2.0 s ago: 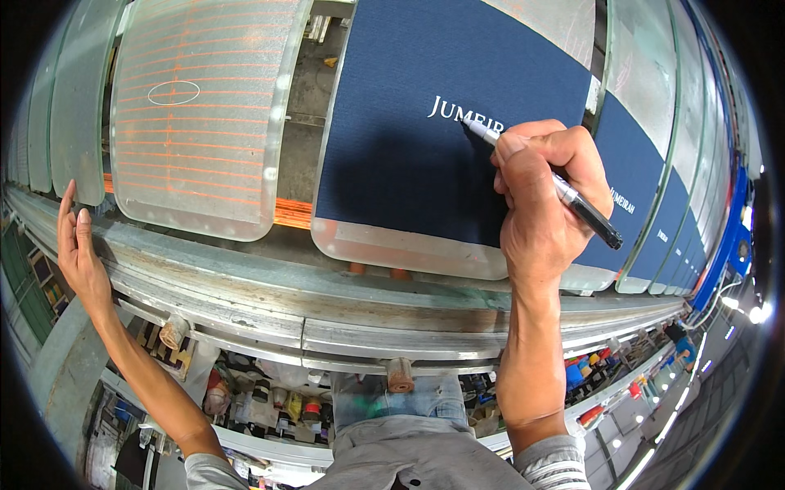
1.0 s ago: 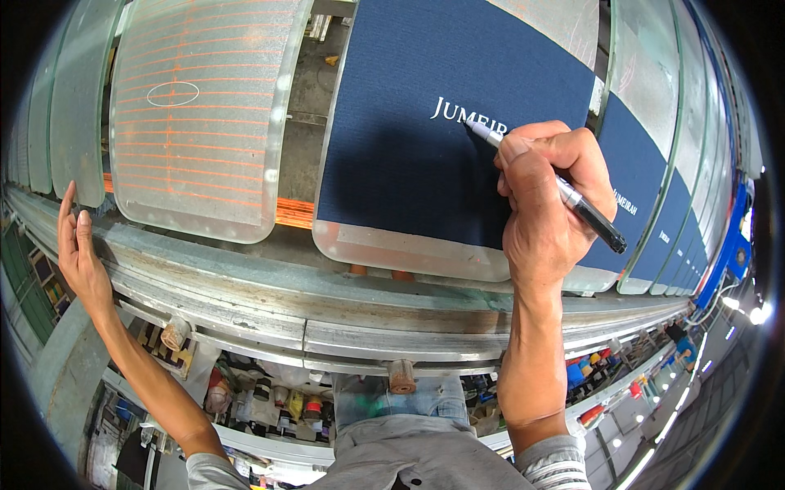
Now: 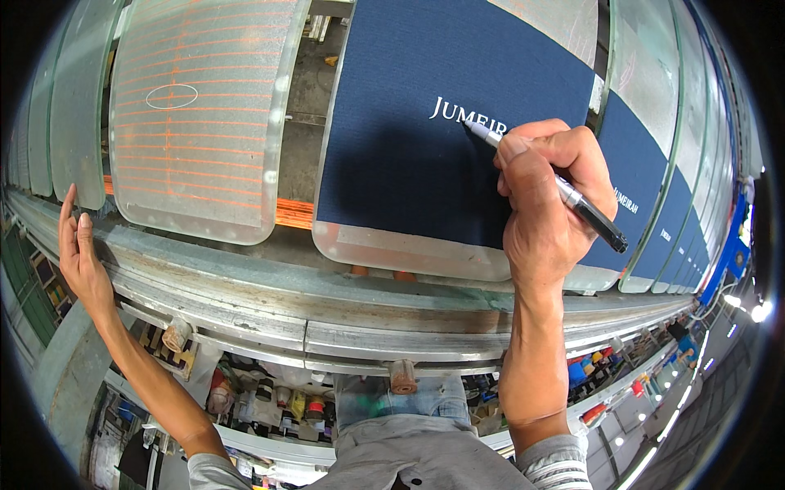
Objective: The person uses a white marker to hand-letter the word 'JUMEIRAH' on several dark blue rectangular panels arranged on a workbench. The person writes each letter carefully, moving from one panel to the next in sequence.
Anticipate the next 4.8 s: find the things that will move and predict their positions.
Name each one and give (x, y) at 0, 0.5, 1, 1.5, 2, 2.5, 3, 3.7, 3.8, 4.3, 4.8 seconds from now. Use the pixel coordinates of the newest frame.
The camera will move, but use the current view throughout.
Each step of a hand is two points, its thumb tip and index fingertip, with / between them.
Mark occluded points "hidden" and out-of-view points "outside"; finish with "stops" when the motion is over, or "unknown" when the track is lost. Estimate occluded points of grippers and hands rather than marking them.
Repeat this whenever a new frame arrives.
white and black marker pen: (565, 189) (569, 190) (568, 190) (567, 190) (566, 190) (566, 190) (568, 191) (582, 193) (592, 196) (604, 166) (605, 171)
right hand: (511, 147)/(522, 162) (523, 145)/(525, 162) (511, 147)/(525, 162) (512, 146)/(525, 161) (511, 147)/(525, 162) (520, 147)/(523, 160) (516, 146)/(527, 161) (538, 139)/(546, 158) (548, 142)/(556, 158) (606, 148)/(606, 154) (608, 145)/(604, 132)

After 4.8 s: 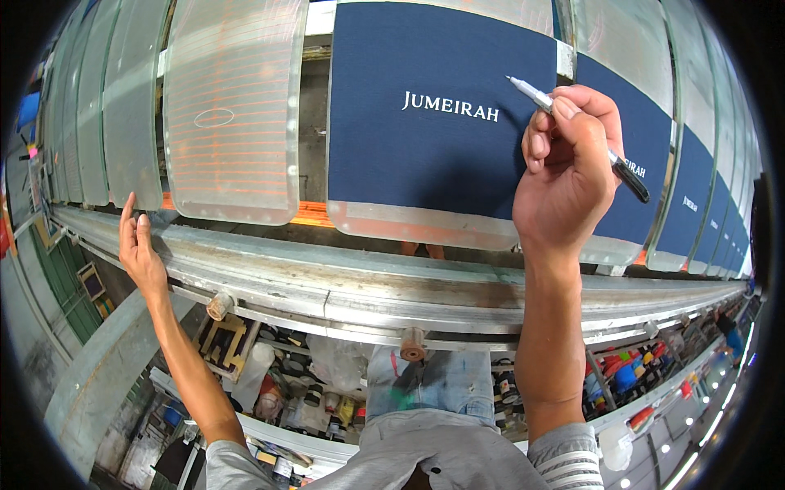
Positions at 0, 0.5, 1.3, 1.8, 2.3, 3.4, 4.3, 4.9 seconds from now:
white and black marker pen: (574, 127) (579, 120) (585, 120) (585, 120) (544, 149) stops
left hand: (139, 213)/(135, 197) (139, 213)/(131, 192) (140, 216)/(145, 216) (138, 218)/(131, 197) (138, 218)/(136, 208) (139, 217)/(132, 199) (137, 217)/(144, 216) (136, 218)/(145, 227)
right hand: (569, 102)/(565, 91) (576, 98)/(562, 86) (582, 98)/(568, 87) (584, 101)/(571, 89) (503, 113)/(515, 125) (496, 111)/(508, 135) stops

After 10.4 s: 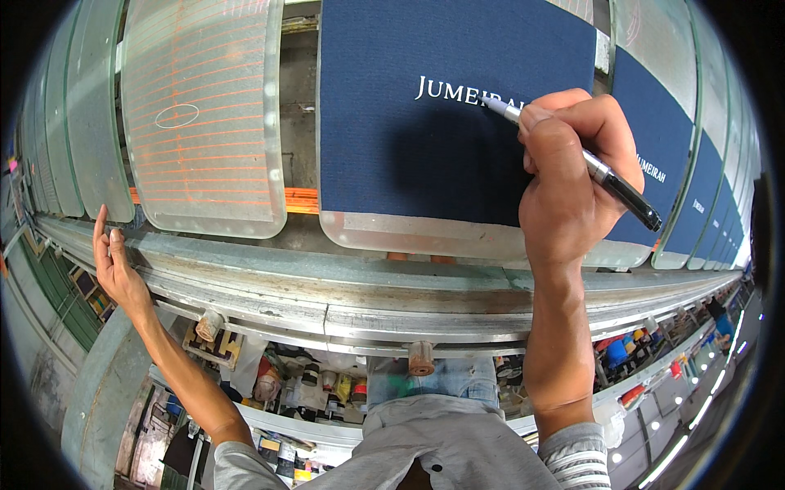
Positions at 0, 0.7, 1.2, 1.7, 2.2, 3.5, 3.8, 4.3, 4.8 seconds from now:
white and black marker pen: (590, 163) (603, 145) (602, 145) (602, 143) (604, 145) (575, 156) stops
left hand: (110, 229)/(122, 242) (111, 228)/(122, 239) (114, 229)/(106, 209) (114, 228)/(104, 207) (112, 229)/(104, 207) (111, 229)/(104, 208) (112, 229)/(108, 210) (111, 230)/(116, 217) (112, 231)/(111, 212)
right hand: (536, 109)/(545, 132) (582, 108)/(588, 126) (580, 108)/(585, 124) (576, 107)/(583, 124) (579, 108)/(584, 123) (521, 103)/(529, 123) stops

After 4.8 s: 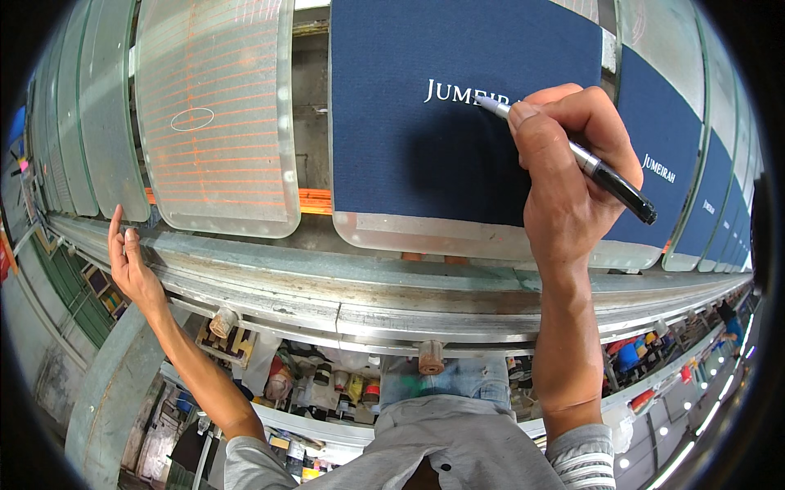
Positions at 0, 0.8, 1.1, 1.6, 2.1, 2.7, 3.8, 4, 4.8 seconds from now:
white and black marker pen: (579, 156) (580, 154) (580, 155) (580, 156) (646, 137) (637, 125) (645, 130) (673, 176) (507, 235)
left hand: (127, 230)/(125, 211) (127, 230)/(120, 209) (126, 229)/(125, 211) (127, 229)/(124, 211) (127, 229)/(119, 209) (126, 228)/(126, 213) (130, 225)/(119, 204) (141, 221)/(140, 218) (93, 96)/(98, 103)
right hand: (526, 104)/(535, 130) (525, 103)/(537, 127) (526, 104)/(537, 126) (529, 110)/(532, 128) (640, 114)/(638, 115) (636, 91)/(621, 80) (634, 95)/(625, 86) (670, 146)/(665, 137) (518, 181)/(524, 202)

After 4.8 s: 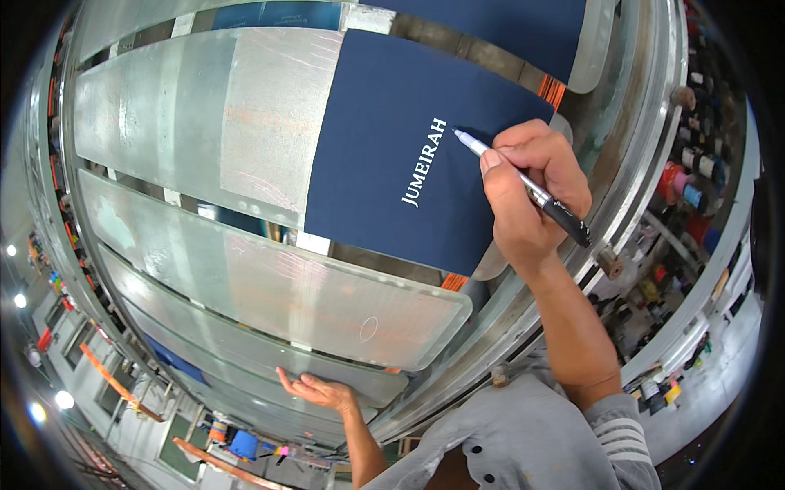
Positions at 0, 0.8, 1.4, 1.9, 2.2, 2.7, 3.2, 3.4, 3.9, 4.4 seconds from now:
left hand: (300, 377)/(306, 375) (301, 379)/(280, 372) (301, 380)/(280, 372) (300, 380)/(281, 373) (300, 380)/(281, 373) (301, 380)/(285, 373) (301, 380)/(303, 377) (300, 381)/(304, 377) (301, 380)/(282, 372) (301, 380)/(299, 375)

